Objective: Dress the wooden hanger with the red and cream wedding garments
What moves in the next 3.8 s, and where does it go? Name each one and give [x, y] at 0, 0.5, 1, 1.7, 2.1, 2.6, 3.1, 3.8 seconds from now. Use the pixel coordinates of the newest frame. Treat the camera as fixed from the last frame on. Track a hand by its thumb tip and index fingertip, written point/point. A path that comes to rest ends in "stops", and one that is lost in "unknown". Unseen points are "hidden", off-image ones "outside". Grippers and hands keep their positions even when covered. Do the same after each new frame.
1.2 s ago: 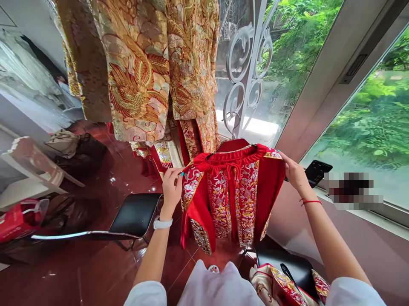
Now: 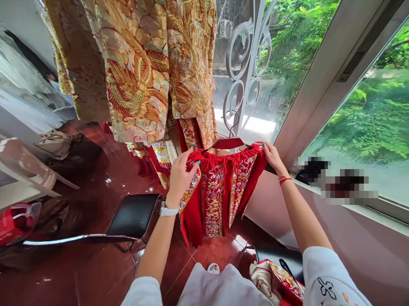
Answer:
red embroidered skirt: [220, 189] [225, 192] [228, 191] [228, 190] [230, 192] stops
left hand: [197, 162]/[196, 150] [194, 161]/[194, 154] [194, 162]/[197, 158] [186, 154]/[185, 149] [187, 156]/[187, 156] [187, 159]/[190, 159] [194, 165]/[193, 160] [185, 171]/[182, 167]
right hand: [258, 147]/[255, 146] [266, 151]/[262, 152] [274, 155]/[271, 153] [269, 162]/[268, 147] [279, 160]/[273, 155] [274, 161]/[271, 151] [276, 163]/[272, 150] [279, 160]/[271, 156]

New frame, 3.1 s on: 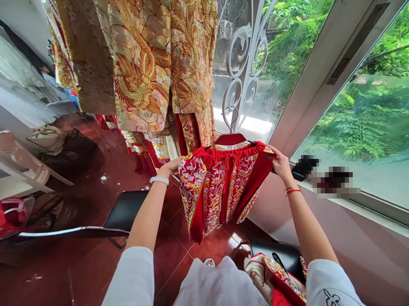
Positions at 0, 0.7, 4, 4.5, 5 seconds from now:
red embroidered skirt: [226, 183] [226, 183] [220, 169] stops
red embroidered jacket: [284, 279] [284, 279] [182, 228] [124, 220] hidden
left hand: [192, 159]/[191, 154] [183, 165]/[180, 161] [114, 211]/[119, 201] unknown
right hand: [270, 159]/[266, 147] [272, 156]/[265, 152] [216, 233]/[212, 212] [219, 227]/[212, 214] [255, 152]/[262, 139]

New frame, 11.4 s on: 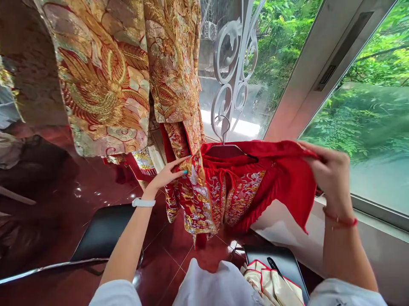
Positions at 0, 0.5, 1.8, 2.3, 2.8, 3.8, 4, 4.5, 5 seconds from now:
red embroidered jacket: [208, 196] [219, 194] [213, 189] [212, 194] [213, 187] [214, 184] [214, 184] [216, 184] [219, 186]
left hand: [188, 171]/[189, 158] [190, 174]/[187, 162] [213, 203]/[215, 193] [165, 174]/[168, 173] [174, 180]/[167, 174] [209, 202]/[202, 199] [206, 205]/[202, 201] [213, 198]/[203, 190] [219, 203]/[216, 192]
right hand: [300, 159]/[292, 147] [273, 187]/[271, 167] [224, 210]/[223, 192] [260, 167]/[260, 160] [261, 156]/[258, 156] [237, 196]/[239, 196] [233, 199]/[235, 201] [242, 197]/[242, 202] [223, 206]/[225, 213]

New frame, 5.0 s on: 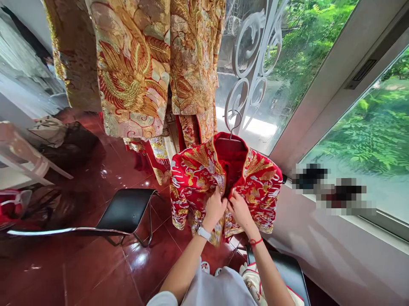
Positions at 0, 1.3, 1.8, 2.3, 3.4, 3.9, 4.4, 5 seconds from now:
red embroidered jacket: [224, 183] [220, 177] [223, 186] [222, 185] [226, 193] stops
left hand: [222, 199]/[221, 188] [173, 148]/[172, 157] [189, 210]/[187, 211] [209, 229]/[206, 230] [217, 265]/[215, 254] [218, 262]/[216, 251] [218, 257]/[214, 248] [217, 255]/[213, 250]
right hand: [226, 203]/[227, 210] [263, 151]/[263, 156] [253, 212]/[254, 214] [226, 239]/[227, 238] [223, 269]/[221, 260] [221, 266]/[219, 257] [220, 259]/[220, 251] [220, 252]/[222, 243]

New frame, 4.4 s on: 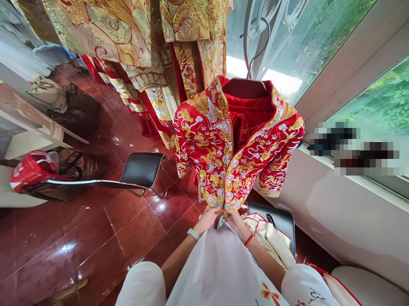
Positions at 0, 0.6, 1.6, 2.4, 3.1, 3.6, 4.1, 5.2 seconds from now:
left hand: [222, 206]/[219, 200] [221, 205]/[217, 201] [220, 205]/[218, 204] [219, 205]/[219, 205] [220, 202]/[219, 202] [220, 207]/[216, 203] [225, 202]/[227, 204] [223, 182]/[223, 185]
right hand: [224, 208]/[223, 202] [223, 203]/[225, 196] [230, 204]/[233, 208] [219, 208]/[227, 214] [220, 197]/[228, 202] [219, 206]/[226, 211] [224, 193]/[231, 198] [237, 125]/[243, 129]

